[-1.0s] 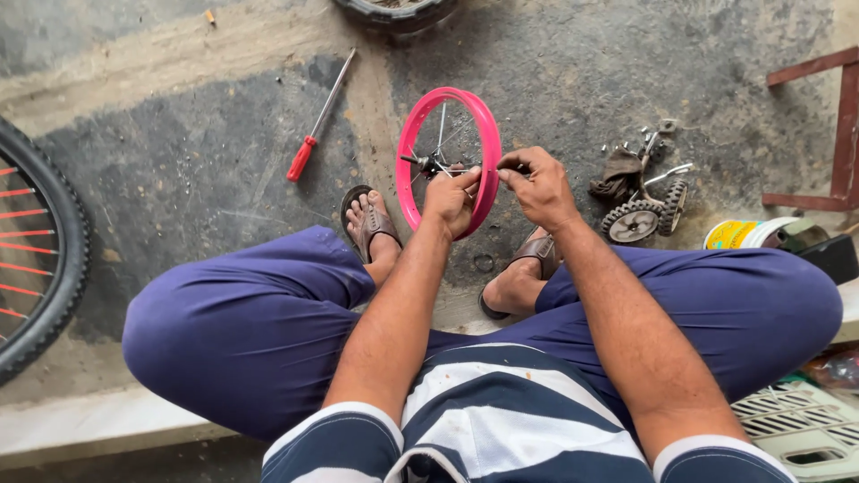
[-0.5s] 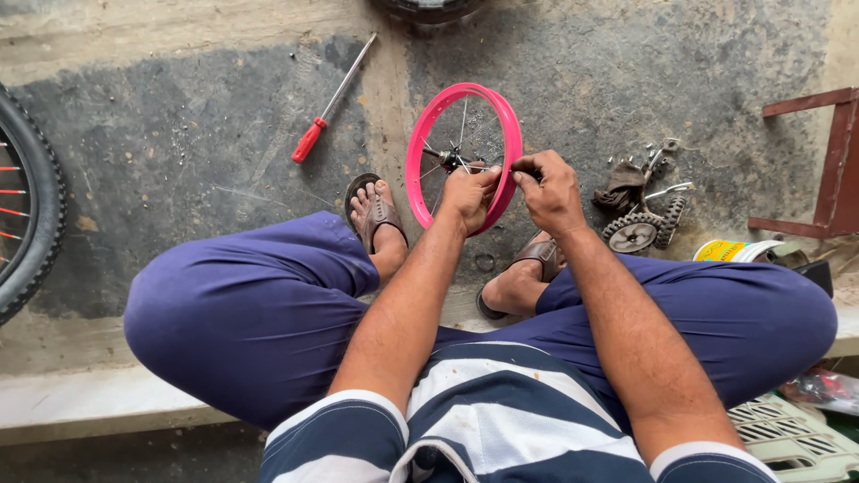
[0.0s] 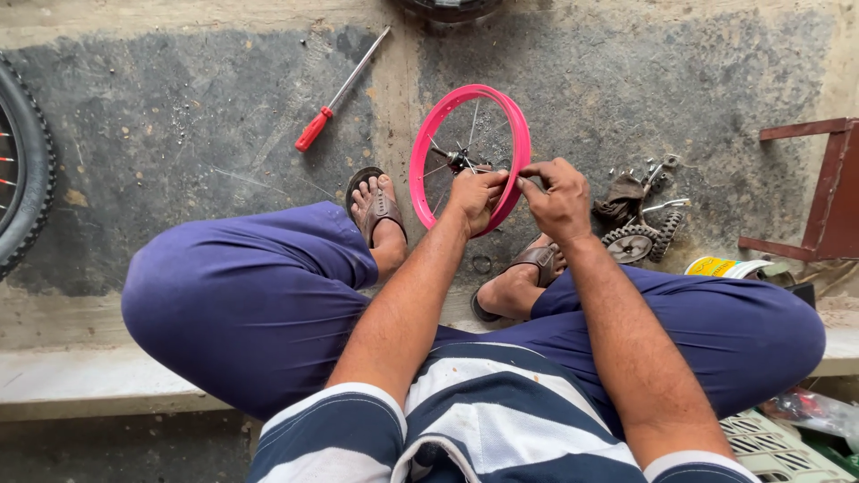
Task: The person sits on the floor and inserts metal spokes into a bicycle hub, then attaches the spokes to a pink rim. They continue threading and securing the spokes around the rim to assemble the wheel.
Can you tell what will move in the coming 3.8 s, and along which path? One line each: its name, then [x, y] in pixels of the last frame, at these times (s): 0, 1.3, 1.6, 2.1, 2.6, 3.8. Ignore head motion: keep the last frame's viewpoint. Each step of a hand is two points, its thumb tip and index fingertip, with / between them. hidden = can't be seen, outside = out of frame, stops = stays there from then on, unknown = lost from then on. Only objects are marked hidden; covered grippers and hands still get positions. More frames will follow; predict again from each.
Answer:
pink bicycle wheel rim with hub and spokes: [470, 161] [473, 158] [473, 160] [475, 160] [475, 157] [480, 141]
left hand: [503, 170]/[494, 166] [515, 166]/[503, 163] [517, 165]/[514, 166] [508, 160]/[515, 163] [499, 155]/[509, 160] [517, 165]/[520, 175]
right hand: [520, 180]/[524, 170] [528, 179]/[532, 167] [528, 181]/[537, 164] [531, 181]/[534, 171] [521, 166]/[535, 159] [530, 116]/[531, 119]

